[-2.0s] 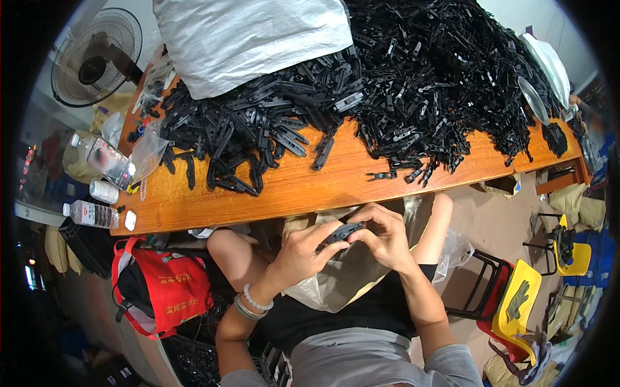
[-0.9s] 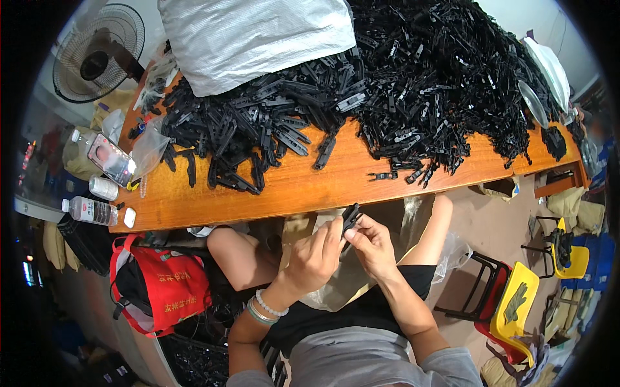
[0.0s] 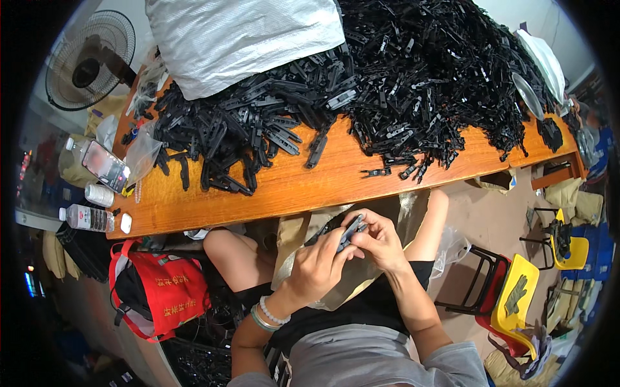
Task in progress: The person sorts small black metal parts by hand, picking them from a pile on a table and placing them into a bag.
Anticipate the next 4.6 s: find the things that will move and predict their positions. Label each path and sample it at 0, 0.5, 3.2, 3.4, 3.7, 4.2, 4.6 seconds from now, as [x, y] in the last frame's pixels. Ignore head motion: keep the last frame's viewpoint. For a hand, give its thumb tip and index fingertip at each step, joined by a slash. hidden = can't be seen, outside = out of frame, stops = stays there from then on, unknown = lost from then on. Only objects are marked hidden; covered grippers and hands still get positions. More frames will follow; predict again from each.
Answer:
black oblong clip housing: [316, 150] [316, 150] [316, 150] [317, 146] [332, 202] [334, 223] [338, 233]
black forked insert: hidden hidden hidden [354, 130] [339, 212] hidden hidden
left hand: [350, 250]/[343, 229] [344, 251]/[339, 228] [305, 147]/[302, 140] [316, 151]/[309, 149] [322, 198]/[323, 197] [340, 239]/[339, 218] [344, 247]/[338, 223]
right hand: [349, 234]/[343, 222] [348, 240]/[354, 230] [337, 140]/[329, 124] [361, 144]/[358, 127] [350, 216]/[348, 207] [348, 232]/[347, 221] [350, 242]/[351, 229]

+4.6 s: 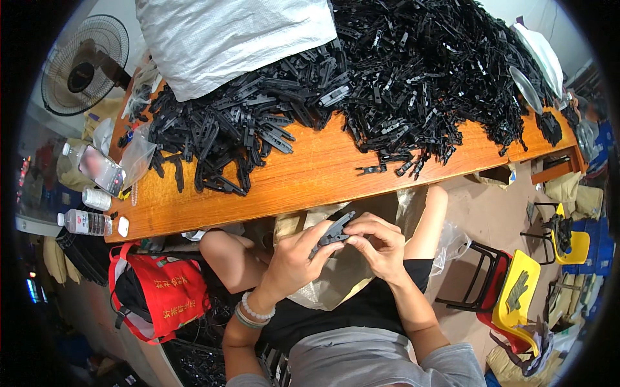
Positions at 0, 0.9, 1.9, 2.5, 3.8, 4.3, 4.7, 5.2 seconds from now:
black oblong clip housing: [332, 232] [333, 249] hidden hidden hidden hidden hidden hidden
black forked insert: [371, 169] [371, 169] [301, 224] hidden hidden hidden hidden hidden
black oblong clip housing: hidden hidden [297, 212] [302, 227] hidden hidden hidden hidden
black oblong clip housing: hidden hidden [242, 175] [242, 175] [262, 183] [294, 197] [314, 210] [313, 223]
black forked insert: hidden hidden hidden hidden hidden [356, 173] [329, 221] hidden
left hand: [339, 246]/[332, 222] [334, 260]/[331, 244] [284, 212]/[290, 201] [302, 240]/[297, 216] [253, 187]/[251, 180] [286, 203]/[288, 198] [305, 213]/[316, 203] [317, 237]/[319, 216]
right hand: [346, 241]/[346, 227] [348, 248]/[345, 231] [315, 221]/[307, 216] [315, 232]/[313, 206] [359, 185]/[358, 169] [361, 177]/[363, 171] [339, 223]/[332, 204] [330, 232]/[325, 223]

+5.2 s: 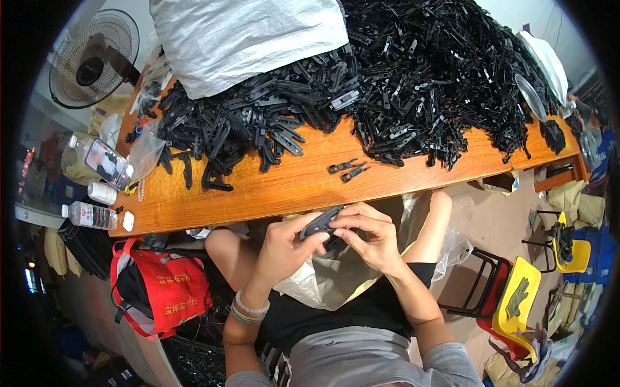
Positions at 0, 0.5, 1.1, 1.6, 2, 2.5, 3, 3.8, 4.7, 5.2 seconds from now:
black oblong clip housing: [322, 223] [330, 237] hidden hidden hidden hidden hidden hidden hidden hidden
black oblong clip housing: hidden hidden hidden [264, 176] [311, 216] [316, 227] [330, 234] hidden hidden hidden
black forked insert: [355, 173] [355, 173] [355, 173] [334, 187] [317, 224] hidden hidden hidden hidden hidden
black oblong clip housing: hidden hidden hidden [274, 160] [274, 160] [274, 160] [274, 160] [270, 169] [325, 223] [336, 236]
black forked insert: [342, 166] [342, 166] [342, 166] [342, 166] [342, 166] [342, 166] [342, 166] [340, 167] [337, 228] hidden
left hand: [325, 237]/[326, 217] [326, 247]/[327, 228] [269, 175]/[268, 168] [271, 188]/[262, 184] [303, 225]/[312, 209] [322, 240]/[317, 218] [324, 245]/[323, 226] [270, 159]/[262, 165] [324, 237]/[324, 214] [330, 249]/[325, 230]
right hand: [337, 232]/[332, 224] [336, 242]/[337, 223] [369, 196]/[368, 188] [345, 195]/[342, 186] [322, 225]/[321, 214] [328, 232]/[329, 222] [333, 237]/[336, 221] [349, 169]/[348, 160] [340, 226]/[340, 203] [345, 244]/[334, 217]

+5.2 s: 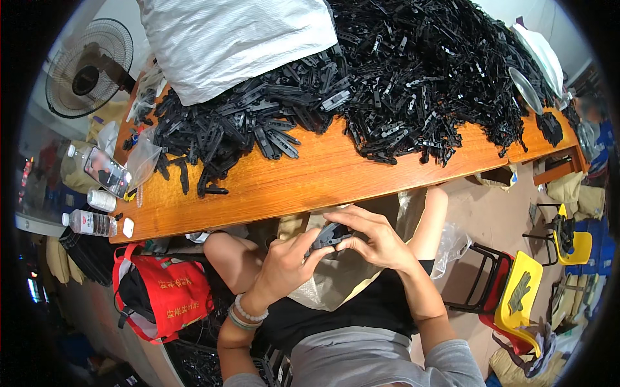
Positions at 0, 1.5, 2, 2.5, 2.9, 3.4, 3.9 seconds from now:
black oblong clip housing: hidden hidden [286, 164] [294, 190] [318, 198] [319, 208] [328, 225]
black forked insert: hidden hidden hidden [341, 160] [325, 203] [332, 206] hidden
left hand: [326, 249]/[319, 230] [270, 166]/[272, 156] [280, 171]/[277, 166] [291, 189]/[292, 188] [313, 198]/[323, 200] [328, 221]/[328, 207] [326, 238]/[324, 218]
right hand: [340, 243]/[328, 217] [341, 181]/[341, 167] [330, 177]/[329, 163] [341, 169]/[337, 154] [335, 197]/[330, 192] [337, 206]/[334, 199] [329, 235]/[329, 213]

